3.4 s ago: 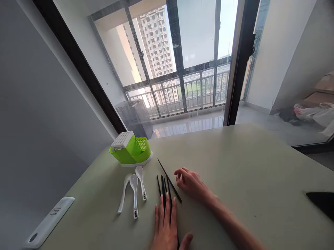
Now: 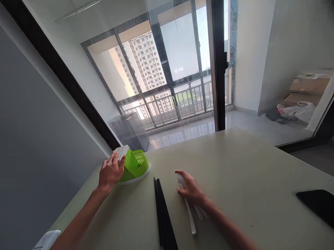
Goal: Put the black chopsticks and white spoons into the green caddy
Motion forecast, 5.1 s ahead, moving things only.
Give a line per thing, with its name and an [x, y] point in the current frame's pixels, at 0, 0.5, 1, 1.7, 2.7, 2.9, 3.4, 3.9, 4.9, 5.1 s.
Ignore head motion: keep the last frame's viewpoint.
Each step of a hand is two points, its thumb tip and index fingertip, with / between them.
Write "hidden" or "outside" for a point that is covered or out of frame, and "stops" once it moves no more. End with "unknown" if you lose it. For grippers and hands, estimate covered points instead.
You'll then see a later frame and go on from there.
green utensil caddy: [130, 165] [164, 157] [170, 158] stops
pair of black chopsticks: [160, 213] [160, 213] [160, 213] [160, 213] [160, 213] [160, 213] [160, 213] [153, 203] [143, 184] [146, 179]
white spoon: [190, 196] [189, 196] [188, 196] [184, 201] stops
left hand: [125, 158]/[119, 153] [166, 150]/[161, 141] [146, 175]/[148, 169] [159, 188]/[156, 176] [154, 188]/[153, 179] [154, 188]/[151, 180] [152, 192]/[151, 183] [137, 184]/[137, 183] [140, 189]/[149, 197] [144, 193]/[150, 193]
right hand: [181, 189]/[175, 174] [182, 191]/[174, 177] [181, 191]/[173, 180] [180, 190]/[174, 181] [178, 195]/[173, 187] [179, 195]/[175, 187] [166, 202]/[164, 200] [155, 213]/[154, 211] [138, 189]/[142, 194] [140, 187]/[143, 191]

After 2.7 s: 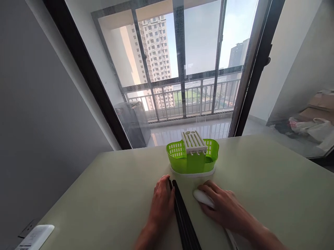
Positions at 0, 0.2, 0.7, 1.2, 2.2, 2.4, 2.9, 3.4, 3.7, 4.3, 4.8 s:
pair of black chopsticks: [180, 217] [180, 217] [180, 217] [169, 206] [166, 184] [168, 178] [162, 182] [162, 184] [161, 166] [174, 141] [178, 141]
left hand: [173, 189]/[171, 177] [172, 189]/[169, 178] [169, 192]/[168, 182] [153, 181]/[152, 180] [161, 189]/[169, 200] [165, 195]/[171, 196] unknown
right hand: [205, 202]/[197, 191] [205, 203]/[198, 192] [196, 211]/[192, 207] [174, 219]/[171, 217] [162, 190]/[166, 197] [163, 188]/[165, 193] [163, 188]/[164, 195] [160, 170]/[166, 178] [163, 150]/[171, 156] [173, 126]/[178, 131] [176, 133]/[181, 134]

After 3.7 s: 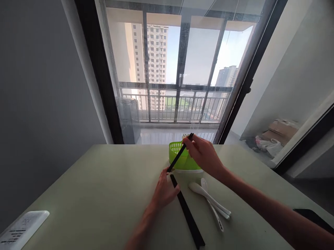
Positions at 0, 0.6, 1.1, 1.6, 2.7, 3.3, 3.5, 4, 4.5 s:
pair of black chopsticks: [180, 153] [183, 138] stops
pair of black chopsticks: [187, 212] [187, 212] [187, 212] [187, 212] [186, 207] [189, 207] [190, 207] [194, 182] [202, 191]
left hand: [178, 184]/[174, 170] [167, 171]/[163, 167] [169, 171]/[166, 168] [169, 170]/[167, 169] [170, 171]/[171, 171] [173, 173]/[175, 175] [174, 173]/[176, 176] [189, 186]/[194, 186] [194, 196]/[199, 195]
right hand: [184, 140]/[186, 147] [183, 126]/[185, 131] [180, 133]/[183, 135] [189, 139]/[190, 134] [193, 220]/[191, 218] [193, 212]/[192, 213] [192, 212]/[193, 216] [196, 194]/[195, 196] [198, 197]/[197, 196]

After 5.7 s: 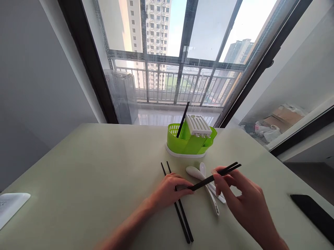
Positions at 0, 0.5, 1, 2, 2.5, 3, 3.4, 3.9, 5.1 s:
pair of black chopsticks: [210, 180] [213, 184] [231, 160] [183, 112] [180, 122] [182, 121] stops
pair of black chopsticks: [178, 203] [178, 203] [178, 203] [178, 203] [178, 203] [178, 203] [178, 203] [179, 197] [187, 156]
left hand: [195, 193]/[197, 191] [196, 195]/[197, 190] [190, 182]/[183, 161] [163, 157]/[164, 162] [164, 158]/[165, 164] [158, 156]/[161, 163] [153, 156]/[157, 162] [155, 157]/[159, 162] [183, 173]/[184, 173]
right hand: [215, 179]/[213, 174] [230, 179]/[228, 176] [261, 151]/[260, 153] [190, 89]/[193, 95] [179, 108]/[182, 111] [172, 138]/[171, 134] [168, 186]/[178, 184] [171, 178]/[173, 179] [184, 159]/[186, 163]

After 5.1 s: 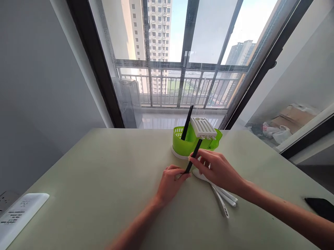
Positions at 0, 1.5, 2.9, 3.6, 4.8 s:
pair of black chopsticks: [194, 157] [188, 122] [190, 122] stops
white spoon: [220, 187] [220, 187] [214, 156] [196, 135] [191, 141]
white spoon: [219, 191] [219, 191] [219, 191] [219, 191] [209, 182]
left hand: [190, 174]/[191, 174] [168, 158]/[175, 165] [174, 159]/[180, 168] [174, 161]/[181, 170] [176, 162]/[182, 172]
right hand: [191, 159]/[193, 163] [190, 109]/[192, 110] [213, 163]/[214, 170] [191, 135]/[191, 140] [207, 181]/[209, 181]

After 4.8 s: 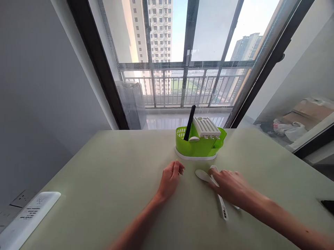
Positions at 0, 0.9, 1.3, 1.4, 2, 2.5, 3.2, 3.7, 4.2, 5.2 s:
green utensil caddy: [200, 141] [200, 141] [200, 141] [200, 141] [200, 141] [200, 141] [200, 141] [200, 141] [193, 147] [230, 137]
white spoon: [212, 182] [195, 127] [184, 134] [184, 135] [176, 130] stops
white spoon: [220, 197] [220, 197] [220, 197] [220, 197] [220, 197] [217, 190] [198, 143] [184, 128] [216, 128] [216, 128]
right hand: [210, 180]/[213, 180] [191, 127]/[189, 127] [182, 135]/[187, 136] [183, 136]/[187, 138] [200, 139]/[197, 136] [212, 171]/[215, 170] [199, 125]/[198, 129] [180, 122]/[182, 125] [179, 127]/[184, 127] [233, 118]/[230, 118]

